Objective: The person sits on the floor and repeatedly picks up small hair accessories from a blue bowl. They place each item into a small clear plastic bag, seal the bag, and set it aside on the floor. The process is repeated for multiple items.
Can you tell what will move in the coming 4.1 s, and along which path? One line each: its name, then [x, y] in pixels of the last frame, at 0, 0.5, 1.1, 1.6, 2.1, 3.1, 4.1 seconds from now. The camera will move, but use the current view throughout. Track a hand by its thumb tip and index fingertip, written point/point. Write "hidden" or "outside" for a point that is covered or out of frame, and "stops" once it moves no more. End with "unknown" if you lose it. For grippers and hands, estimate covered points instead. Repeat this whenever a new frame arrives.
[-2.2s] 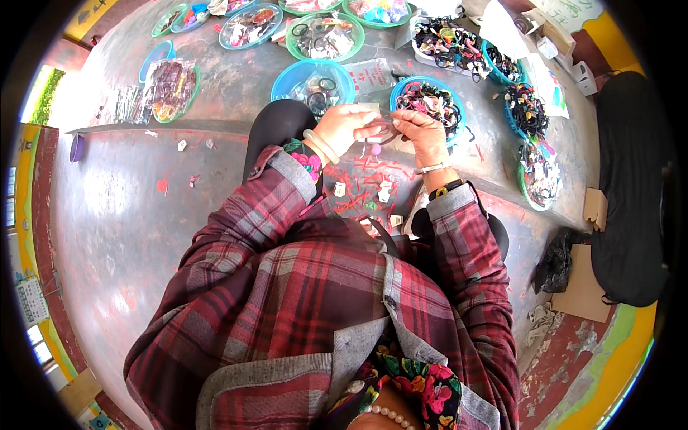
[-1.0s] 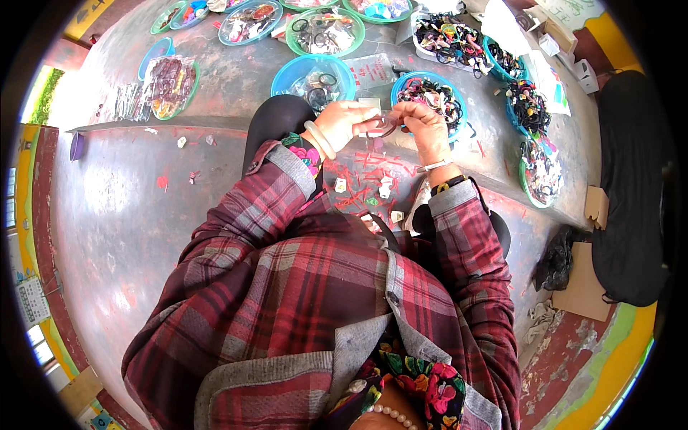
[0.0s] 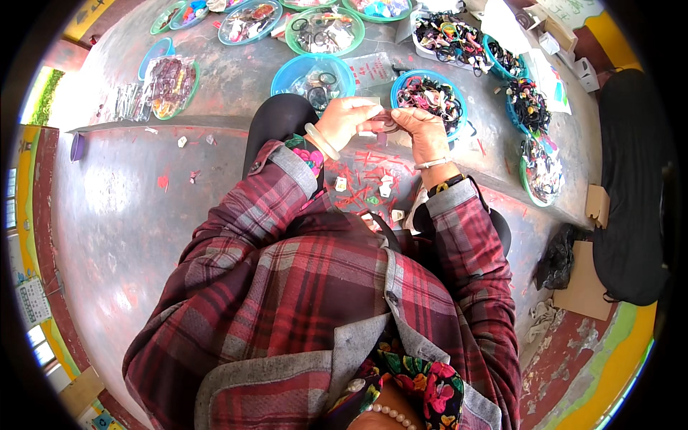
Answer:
left hand: [375, 107]/[381, 108] [369, 106]/[383, 109] [382, 120]/[380, 123] [380, 117]/[376, 124] [364, 114]/[365, 117] [361, 123]/[356, 126] [364, 133]/[357, 129]
right hand: [395, 113]/[393, 111] [403, 110]/[401, 107] [393, 114]/[390, 114] [395, 110]/[394, 113] [412, 106]/[406, 101] [477, 89]/[464, 87] [450, 92]/[439, 90]

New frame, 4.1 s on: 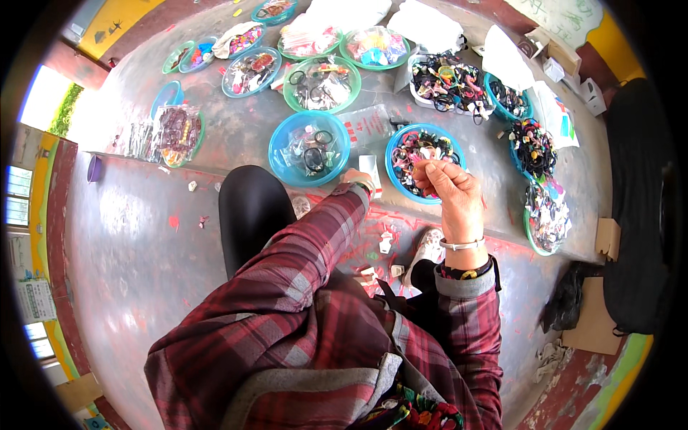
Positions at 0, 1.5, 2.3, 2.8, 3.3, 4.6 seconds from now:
stack of small plastic bags with red strips: [370, 174] [340, 229] [344, 236] [348, 231] stops
left hand: [365, 188]/[358, 185] [371, 209]/[381, 197] [376, 215]/[386, 202] [375, 214]/[389, 195] [376, 214]/[387, 199] [376, 213]/[387, 200]
right hand: [432, 167]/[421, 165] [387, 187]/[389, 166] [394, 190]/[394, 178] [393, 191]/[393, 183] [391, 186]/[394, 179] [387, 190]/[392, 187]

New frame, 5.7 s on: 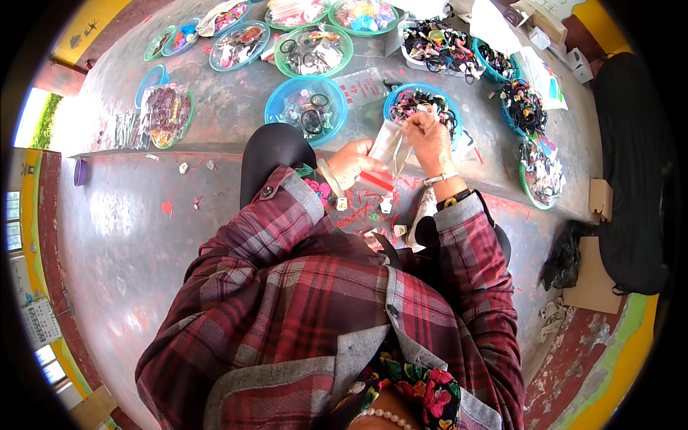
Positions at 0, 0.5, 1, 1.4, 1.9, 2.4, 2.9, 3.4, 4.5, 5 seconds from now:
stack of small plastic bags with red strips: [383, 157] [383, 157] [360, 159] [362, 139] [366, 121] stops
small clear plastic bag with red strip: [401, 155] [400, 157] [431, 124] [420, 123] [412, 116] [389, 120] [390, 123] [390, 124] [385, 125] [379, 121]
left hand: [384, 165]/[388, 153] [384, 168]/[392, 158] [360, 163]/[361, 156] [358, 144]/[357, 134] [403, 137]/[400, 111] [379, 122]/[383, 124] [379, 124]/[384, 125] [381, 125]/[389, 125] [373, 118]/[384, 124] [371, 118]/[375, 121]
right hand: [405, 125]/[406, 125] [413, 120]/[413, 121] [459, 101]/[455, 102] [452, 105]/[449, 109] [442, 107]/[437, 109] [426, 104]/[415, 110] [402, 126]/[398, 128] [402, 129]/[403, 128] [397, 135]/[398, 131] [391, 138]/[391, 134]

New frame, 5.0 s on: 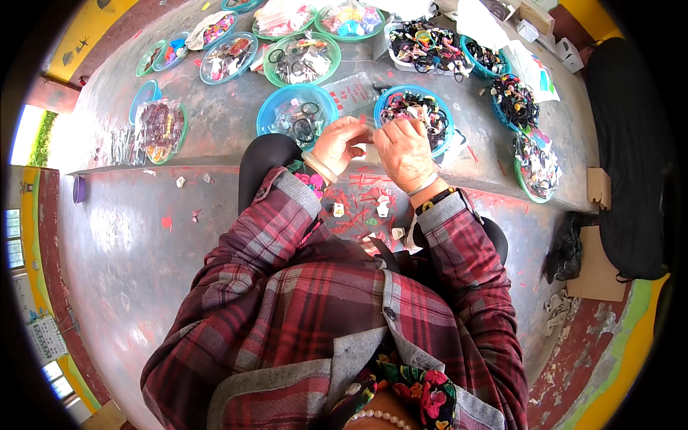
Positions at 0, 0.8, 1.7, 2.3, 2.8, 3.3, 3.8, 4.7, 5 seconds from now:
small clear plastic bag with red strip: [368, 127] [374, 142] [377, 148] [380, 153] [380, 152] [379, 148] [371, 138] [371, 103] [353, 82]
left hand: [360, 124]/[364, 127] [376, 143]/[369, 139] [377, 153]/[381, 152] [381, 160]/[388, 150] [378, 156]/[385, 150] [378, 151]/[384, 145] [367, 130]/[375, 127] [370, 105]/[369, 105] [351, 90]/[351, 91]
right hand: [381, 143]/[380, 139] [388, 154]/[385, 150] [389, 152]/[384, 148] [388, 153]/[384, 155] [388, 149]/[383, 151] [395, 146]/[389, 145] [380, 149]/[378, 144] [385, 123]/[374, 109] [436, 88]/[431, 81]

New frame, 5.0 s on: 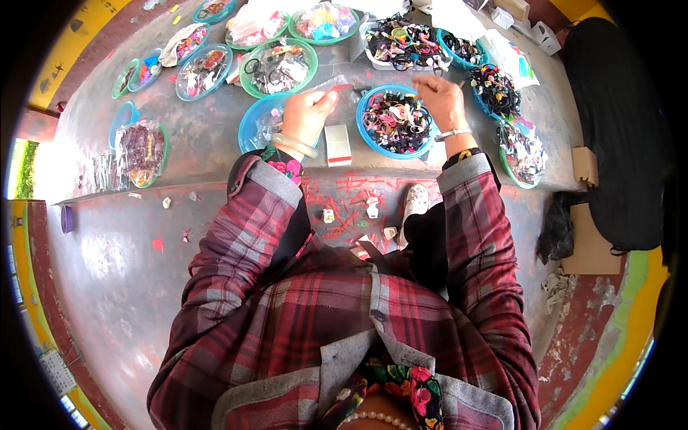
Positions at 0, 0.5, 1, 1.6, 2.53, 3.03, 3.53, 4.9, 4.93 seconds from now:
small clear plastic bag with red strip: [335, 88] [330, 89] [331, 89] [335, 90] [335, 93] [358, 114] [364, 126] stops
pink hair tie: hidden hidden hidden [410, 95] [413, 84] [380, 102] [368, 119] [363, 124] [363, 124]
left hand: [333, 97]/[334, 97] [333, 97]/[334, 103] [330, 100]/[330, 105] [335, 102]/[336, 105] [339, 103]/[340, 107] [357, 118]/[358, 122] [364, 131]/[365, 131] [363, 118]/[374, 121] [362, 117]/[373, 120]
right hand: [419, 88]/[414, 81] [398, 119]/[396, 120] [398, 111]/[398, 111] [418, 87]/[412, 82] [424, 80]/[419, 73] [381, 100]/[378, 97] [378, 117]/[374, 116] [373, 122]/[362, 107] [374, 121]/[362, 106]

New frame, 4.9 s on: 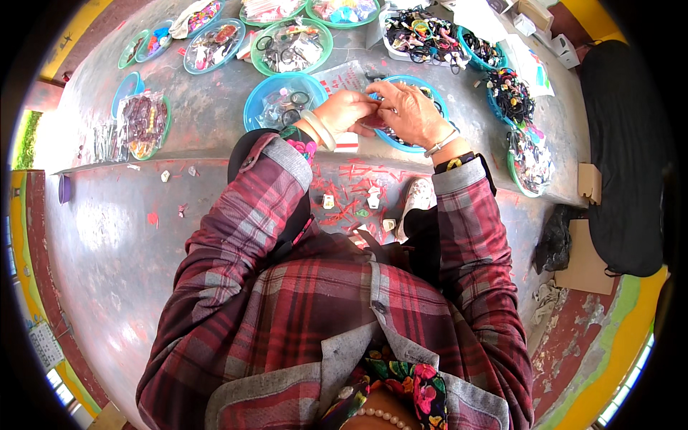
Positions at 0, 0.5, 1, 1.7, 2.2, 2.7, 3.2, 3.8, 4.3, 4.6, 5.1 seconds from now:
small clear plastic bag with red strip: [373, 116] [373, 97] [377, 101] [375, 113] [374, 116] [374, 114] [375, 111] [373, 116] stops
pink hair tie: [374, 112] [376, 92] [379, 97] [377, 107] [378, 110] [372, 100] [375, 108] [373, 113] stops
left hand: [374, 104]/[385, 108] [359, 83]/[369, 84] [366, 91]/[375, 94] [371, 98]/[382, 102] [374, 98]/[384, 104] [357, 81]/[368, 87] [366, 90]/[379, 96] stops
right hand: [386, 110]/[375, 94] [398, 104]/[402, 80] [393, 97]/[397, 88] [390, 102]/[383, 99] [390, 106]/[384, 102] [403, 100]/[400, 91] [392, 101]/[390, 96] [394, 107]/[382, 102] [390, 117]/[378, 110] [388, 126]/[377, 121] [390, 120]/[372, 116]

